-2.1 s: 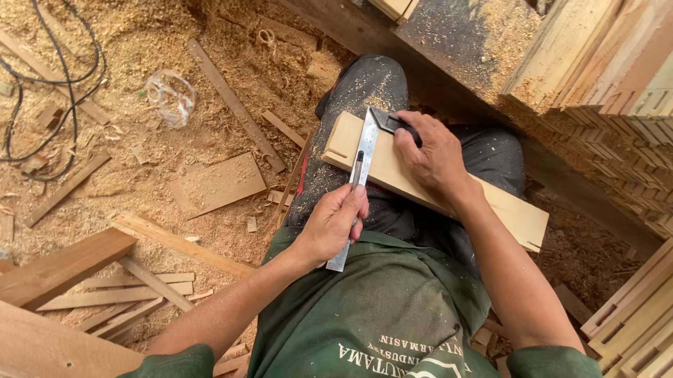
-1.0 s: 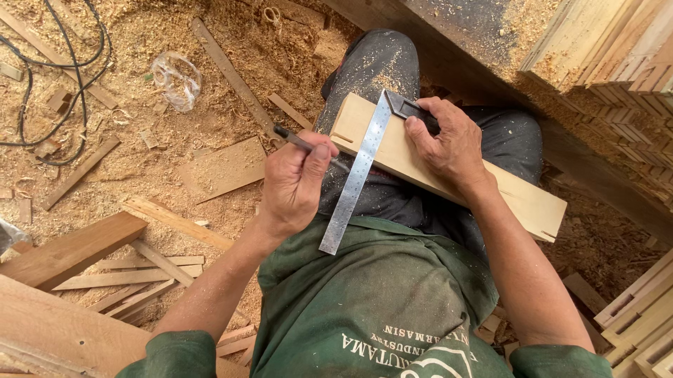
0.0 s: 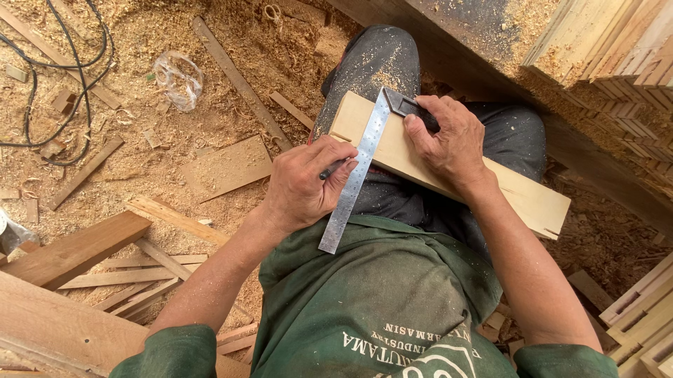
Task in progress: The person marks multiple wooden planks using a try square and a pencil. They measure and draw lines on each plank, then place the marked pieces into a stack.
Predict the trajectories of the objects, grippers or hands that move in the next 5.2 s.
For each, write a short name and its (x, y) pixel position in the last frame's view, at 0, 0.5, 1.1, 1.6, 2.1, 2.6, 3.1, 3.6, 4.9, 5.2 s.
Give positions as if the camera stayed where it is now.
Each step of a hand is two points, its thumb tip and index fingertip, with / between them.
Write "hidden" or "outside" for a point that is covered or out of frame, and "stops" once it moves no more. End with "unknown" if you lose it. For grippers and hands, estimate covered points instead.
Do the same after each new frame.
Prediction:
metal try square with black handle: (369, 143) (368, 144) (368, 145) (373, 138) (275, 31) (271, 20) (266, 36) (264, 43) (291, 32) (324, 51)
black pencil: (333, 167) (334, 164) (354, 133) (362, 171) (263, 94) (257, 95) (255, 101) (253, 99) (272, 103) (304, 109)
pale slotted wooden plank: (449, 166) (449, 167) (448, 168) (448, 172) (460, 158) (539, 26) outside outside stops
yellowish slotted wooden plank: (576, 37) (576, 37) (576, 37) (576, 37) (576, 37) (576, 37) (576, 37) (576, 37) (489, 150) (459, 163)
left hand: (358, 163)/(353, 154) (359, 165)/(349, 161) (370, 130)/(365, 129) (361, 183)/(362, 204) (266, 106)/(282, 132) (255, 93)/(275, 118) (256, 102)/(274, 125) (252, 97)/(269, 120) (276, 109)/(296, 132) (308, 111)/(323, 136)
right hand: (409, 119)/(418, 104) (407, 121)/(418, 105) (407, 121)/(417, 104) (404, 132)/(422, 99) (472, 199)/(453, 148) outside outside outside (518, 168)/(525, 121) (456, 194)/(467, 149)

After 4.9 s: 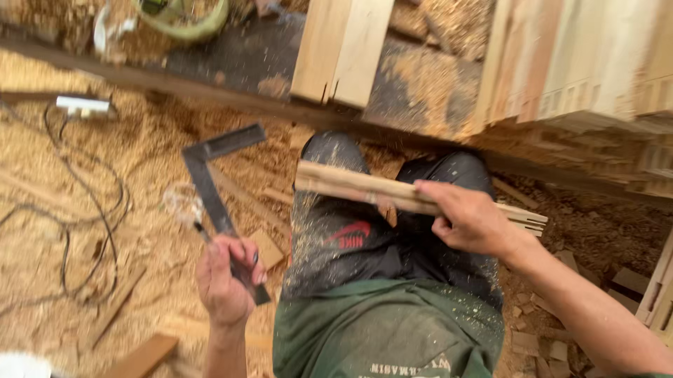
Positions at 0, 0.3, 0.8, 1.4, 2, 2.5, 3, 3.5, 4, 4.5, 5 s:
metal try square with black handle: (208, 189) (237, 191) (231, 196) (314, 207) (314, 206) (310, 204) (311, 203) (310, 204) (311, 208) (363, 137) (453, 204)
black pencil: (210, 244) (236, 237) (231, 247) (307, 230) (243, 228) (249, 229) (270, 241) (268, 233) (288, 208) (272, 190) (377, 235)
yellowish slotted wooden plank: (419, 198) (403, 214) (416, 208) (389, 212) (386, 208) (377, 208) (373, 210) (370, 211) (366, 213) (380, 204) (380, 204)
left hand: (214, 247)/(238, 255) (238, 239)/(260, 250) (231, 247)/(253, 256) (307, 239)/(318, 259) (247, 234)/(266, 240) (254, 236)/(261, 237) (283, 235)/(280, 231) (284, 227)/(284, 221) (301, 203)/(297, 196) (269, 195)/(279, 214) (394, 193)/(389, 186)
right hand: (437, 214)/(419, 178) (401, 248)/(390, 211) (396, 211)/(398, 188) (345, 194)/(349, 167) (328, 179)/(325, 159) (327, 177)/(319, 157) (326, 176)/(320, 157) (325, 177)/(321, 156) (324, 178)/(318, 157) (364, 149)/(354, 137) (407, 193)/(386, 171)

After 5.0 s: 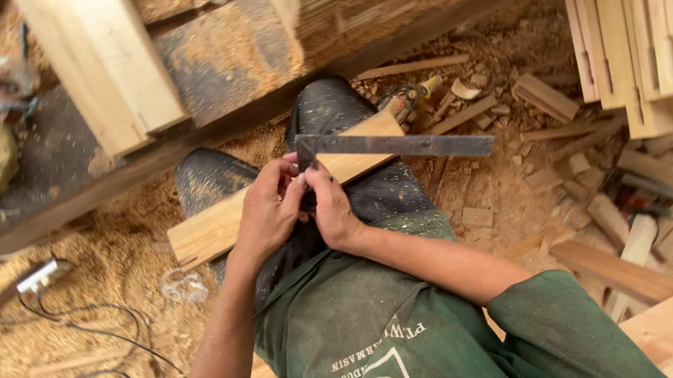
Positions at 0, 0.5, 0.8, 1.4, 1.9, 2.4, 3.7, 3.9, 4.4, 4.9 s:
metal try square with black handle: (363, 145) (355, 150) (382, 148) (375, 146) stops
black pencil: (305, 225) (421, 199) (483, 131) (459, 136) (453, 138) (450, 148) (445, 147) (447, 159) (453, 148) (447, 146)
yellowish slotted wooden plank: (286, 191) (311, 168) (328, 153) stops
left hand: (301, 179)/(296, 174) (324, 130)/(315, 115) (361, 175)/(355, 99) stops
right hand: (312, 170)/(287, 162) (426, 181)/(388, 204) (503, 125)/(465, 128) (465, 128)/(439, 134) (450, 129)/(436, 133) (444, 139)/(438, 149) (441, 142)/(432, 143) (439, 150)/(435, 161) (448, 140)/(439, 143) (442, 140)/(433, 144)

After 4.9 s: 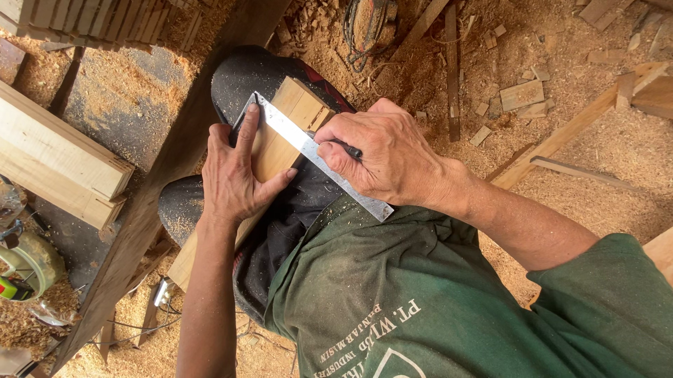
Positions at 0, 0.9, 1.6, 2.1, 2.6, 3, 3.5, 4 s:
metal try square with black handle: (301, 140) (301, 142) (299, 138) (297, 138) (294, 145) (295, 149) (292, 151) (130, 229)
black pencil: (340, 145) (338, 146) (310, 112) (332, 120) (372, 98) (365, 107) (374, 101) (269, 160)
yellowish slotted wooden plank: (250, 184) (251, 186) (246, 183) (244, 182) (247, 183) (247, 186) (246, 186) (250, 203)
left hand: (298, 178)/(251, 104) (297, 180)/(249, 107) (296, 176)/(252, 106) (295, 176)/(248, 109) (292, 184)/(238, 109) (292, 185)/(238, 110) (279, 172)/(227, 111) (142, 225)/(131, 213)
right hand: (320, 151)/(326, 146) (320, 152)/(325, 149) (285, 115)/(305, 126) (310, 123)/(336, 142) (350, 88)/(372, 110) (343, 92)/(366, 112) (349, 79)/(365, 108) (275, 218)/(212, 189)

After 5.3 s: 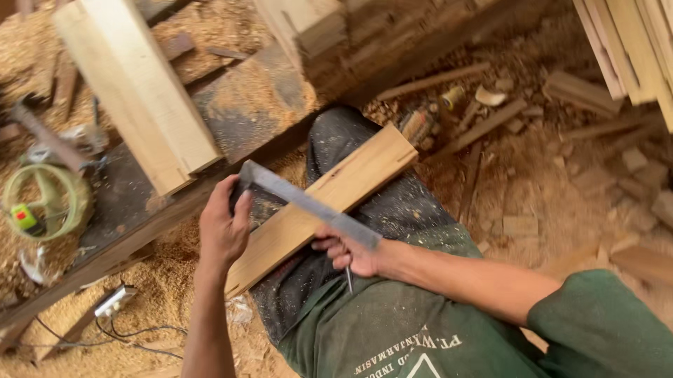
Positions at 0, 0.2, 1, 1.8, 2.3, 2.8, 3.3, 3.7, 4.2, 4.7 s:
metal try square with black handle: (291, 195) (340, 170) (372, 169) (369, 169) (361, 176) (345, 175) (347, 174) (345, 176) (345, 178) (352, 184)
black pencil: (348, 273) (351, 291) (459, 152) (440, 159) (433, 152) (423, 143) (410, 151) (413, 152) (408, 153) (350, 146)
yellowish slotted wooden plank: (316, 210) (312, 202) (318, 192) (316, 197) (311, 208) (298, 211) (301, 209) (298, 212) (297, 215) (293, 219)
left hand: (245, 194)/(238, 178) (298, 162)/(291, 145) (355, 199)/(340, 130) (354, 200)/(337, 133) (348, 206)/(329, 138) (333, 206)/(305, 149) (334, 205)/(308, 147) (334, 208)/(309, 150) stops
right hand: (319, 225)/(322, 232) (323, 291)/(306, 292) (452, 136)/(433, 144) (433, 147)/(415, 153) (424, 142)/(408, 145) (417, 131)/(398, 139) (397, 140)/(389, 145) (402, 145)/(392, 146) (395, 145)/(385, 147) (336, 139)/(340, 148)

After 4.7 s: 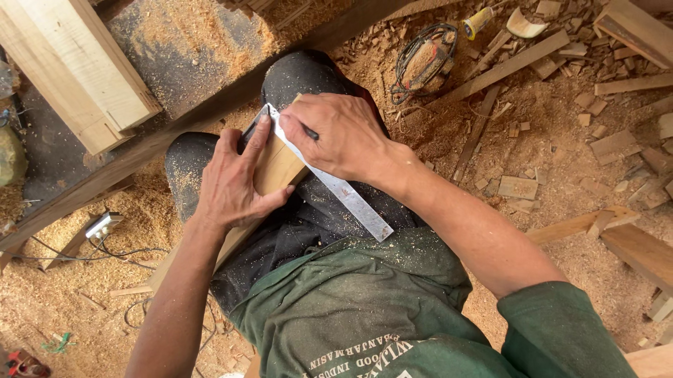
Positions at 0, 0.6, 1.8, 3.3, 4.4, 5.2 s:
metal try square with black handle: (312, 162) (309, 156) (528, 90) (198, 175) (287, 203) (268, 208)
black pencil: (301, 126) (352, 175) (593, 191) hidden hidden (223, 301)
yellowish slotted wooden plank: (242, 195) (243, 202) (252, 207) (275, 227) (305, 171) (277, 181)
left hand: (292, 193)/(264, 116) (297, 197)/(259, 120) (284, 214)/(272, 154) (201, 228)/(223, 223) (262, 244)/(273, 250) (228, 304)/(225, 299)
right hand: (277, 117)/(289, 124) (332, 171)/(342, 180) (560, 166)/(544, 185) (270, 218)/(277, 216) (263, 172)/(251, 154) (239, 184)/(225, 175)

